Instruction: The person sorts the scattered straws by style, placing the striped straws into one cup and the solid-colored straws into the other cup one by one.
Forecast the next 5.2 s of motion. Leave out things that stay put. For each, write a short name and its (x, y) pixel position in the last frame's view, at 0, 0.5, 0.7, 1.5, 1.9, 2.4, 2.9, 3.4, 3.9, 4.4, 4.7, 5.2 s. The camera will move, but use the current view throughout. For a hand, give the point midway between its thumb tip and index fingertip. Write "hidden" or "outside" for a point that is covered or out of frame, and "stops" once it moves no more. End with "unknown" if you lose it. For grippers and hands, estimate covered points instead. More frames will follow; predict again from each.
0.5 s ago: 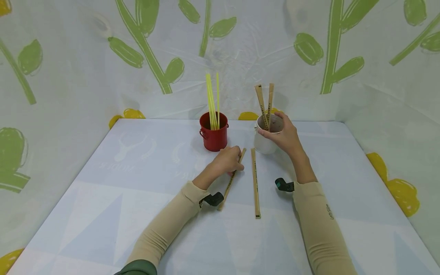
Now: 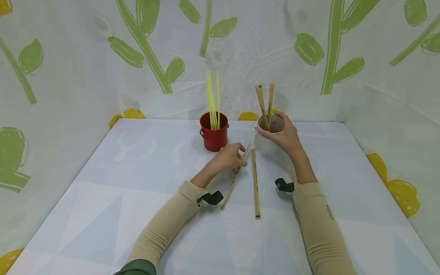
brown paper-wrapped straw: (235, 177) (238, 169) (239, 163) (246, 150) (247, 146) (252, 139) (258, 126) (260, 107) (261, 89) (262, 94) (262, 101) (262, 106)
left hand: (245, 159) (245, 153) (244, 148) (247, 137) (249, 133) (252, 128) (260, 112) (261, 95) (262, 79) (263, 83) (261, 90) (261, 97)

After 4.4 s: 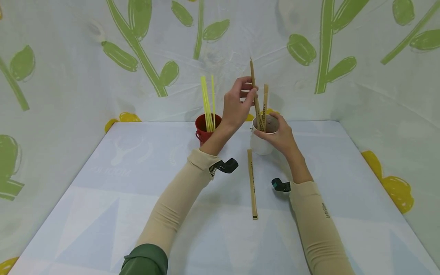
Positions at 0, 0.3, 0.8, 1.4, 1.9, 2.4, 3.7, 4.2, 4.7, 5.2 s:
brown paper-wrapped straw: (256, 95) (256, 102) (256, 107) (256, 113) stops
left hand: (255, 84) (254, 91) (254, 98) (253, 108) (252, 110) (250, 117) (253, 132) (251, 139) (253, 146) (255, 153)

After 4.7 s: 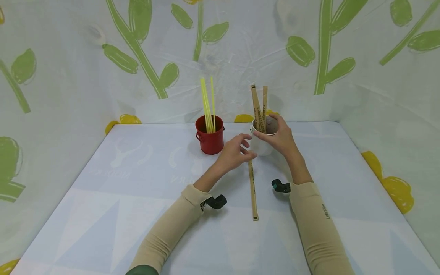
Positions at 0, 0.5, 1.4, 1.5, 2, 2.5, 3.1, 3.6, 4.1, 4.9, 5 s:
brown paper-wrapped straw: (252, 185) (252, 185) (252, 185) (252, 185) (247, 186) (241, 186) (238, 184) (236, 184) (236, 181) (236, 173) (236, 171)
left hand: (253, 147) (255, 154) (254, 161) (254, 161) (251, 170) (249, 168) (248, 167) (248, 165) (248, 165) (244, 155) (243, 153)

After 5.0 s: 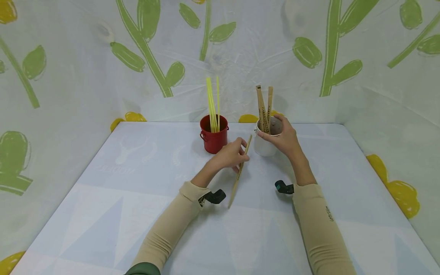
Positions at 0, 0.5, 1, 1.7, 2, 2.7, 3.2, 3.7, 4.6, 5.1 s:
brown paper-wrapped straw: (240, 171) (243, 161) (245, 150) (254, 133) (260, 105) (258, 92) (256, 94) (258, 96) (266, 104) (268, 112)
left hand: (248, 153) (247, 141) (247, 132) (255, 117) (259, 90) (256, 80) (253, 81) (255, 83) (265, 93) (266, 105)

